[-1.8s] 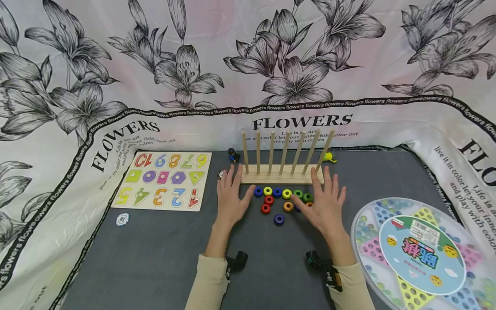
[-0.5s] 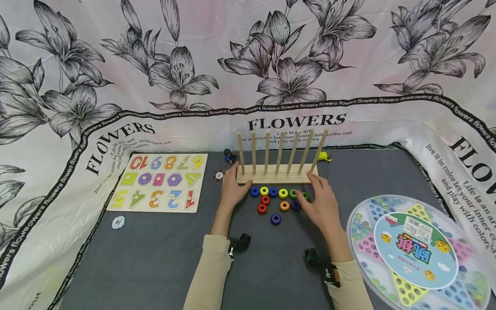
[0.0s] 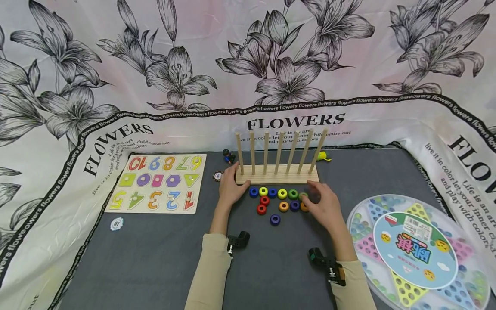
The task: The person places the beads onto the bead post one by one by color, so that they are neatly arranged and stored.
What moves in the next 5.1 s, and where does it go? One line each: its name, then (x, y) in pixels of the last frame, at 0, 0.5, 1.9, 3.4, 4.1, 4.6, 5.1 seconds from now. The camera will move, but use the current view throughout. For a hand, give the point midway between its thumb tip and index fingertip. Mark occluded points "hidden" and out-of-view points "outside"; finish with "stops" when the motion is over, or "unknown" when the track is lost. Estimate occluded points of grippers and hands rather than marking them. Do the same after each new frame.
green bead: (303, 196) (303, 197) (289, 159) (241, 131) (242, 173) stops
right hand: (308, 189) (306, 191) (290, 158) (238, 127) (252, 134) (287, 157) (296, 182)

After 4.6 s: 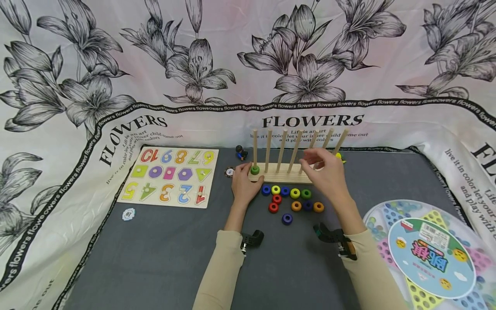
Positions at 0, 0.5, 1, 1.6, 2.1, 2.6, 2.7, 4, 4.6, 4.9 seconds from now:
green bead: (306, 194) (306, 194) (306, 194) (305, 190) (302, 178) (291, 166) (289, 163) (258, 130) (256, 129) (255, 167)
right hand: (305, 156) (310, 182) (309, 191) (307, 187) (303, 176) (293, 165) (291, 163) (262, 130) (258, 128) (259, 126)

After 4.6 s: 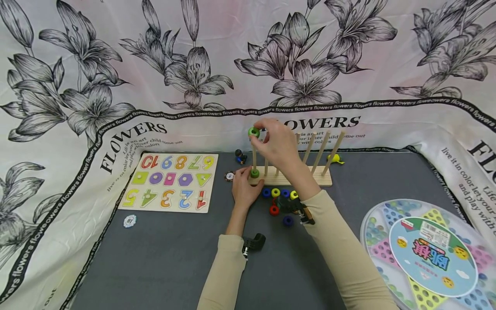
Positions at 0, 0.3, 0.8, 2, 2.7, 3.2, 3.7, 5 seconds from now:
green bead: (254, 133) (254, 171) stops
orange bead: (318, 209) (318, 209) (318, 209) (318, 209) (318, 209) (319, 208) (315, 187) (273, 135)
right hand: (256, 132) (257, 130) (273, 139) (318, 183) (322, 207) (324, 205) (320, 186) (277, 137)

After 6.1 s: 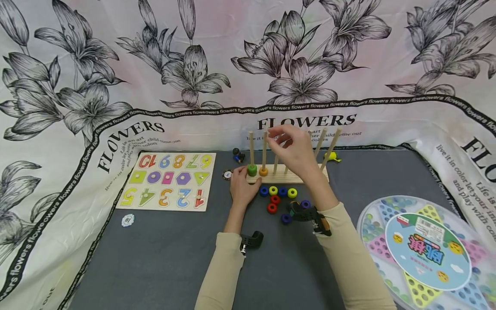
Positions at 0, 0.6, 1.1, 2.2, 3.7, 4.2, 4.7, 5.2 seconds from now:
orange bead: (294, 207) (294, 207) (294, 207) (294, 206) (280, 170) (274, 152) (269, 135) (267, 129)
right hand: (272, 136) (296, 165) (302, 190) (298, 205) (283, 170) (277, 153) (274, 137) (270, 131)

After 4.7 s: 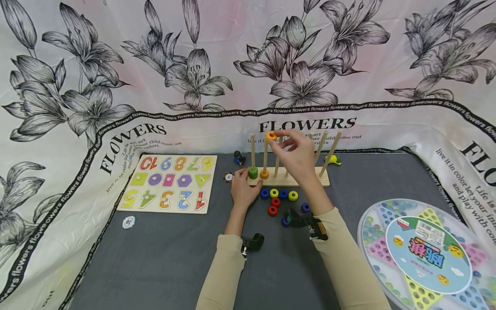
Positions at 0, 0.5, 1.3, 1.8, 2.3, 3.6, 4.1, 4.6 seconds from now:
orange bead: (270, 137) (268, 131) (264, 171) stops
purple bead: (305, 208) (305, 208) (305, 208) (305, 208) (305, 208) (306, 193) (298, 169) (289, 150)
right hand: (276, 138) (272, 132) (275, 138) (292, 163) (306, 186) (309, 193) (301, 170) (291, 151)

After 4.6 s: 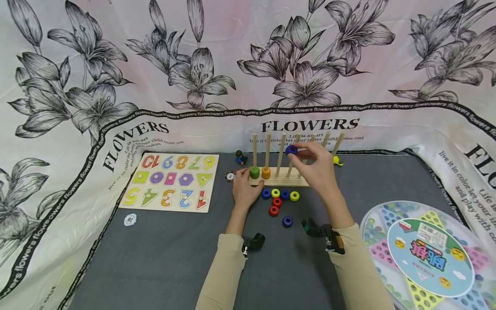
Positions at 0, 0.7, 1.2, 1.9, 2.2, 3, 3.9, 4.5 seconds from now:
purple bead: (291, 150) (286, 131) (278, 175) stops
purple bead: (288, 221) (288, 221) (288, 221) (288, 221) (288, 221) (288, 221) (294, 196) (292, 160)
right hand: (294, 151) (288, 131) (290, 135) (297, 182) (298, 201) (292, 221) (297, 196) (295, 160)

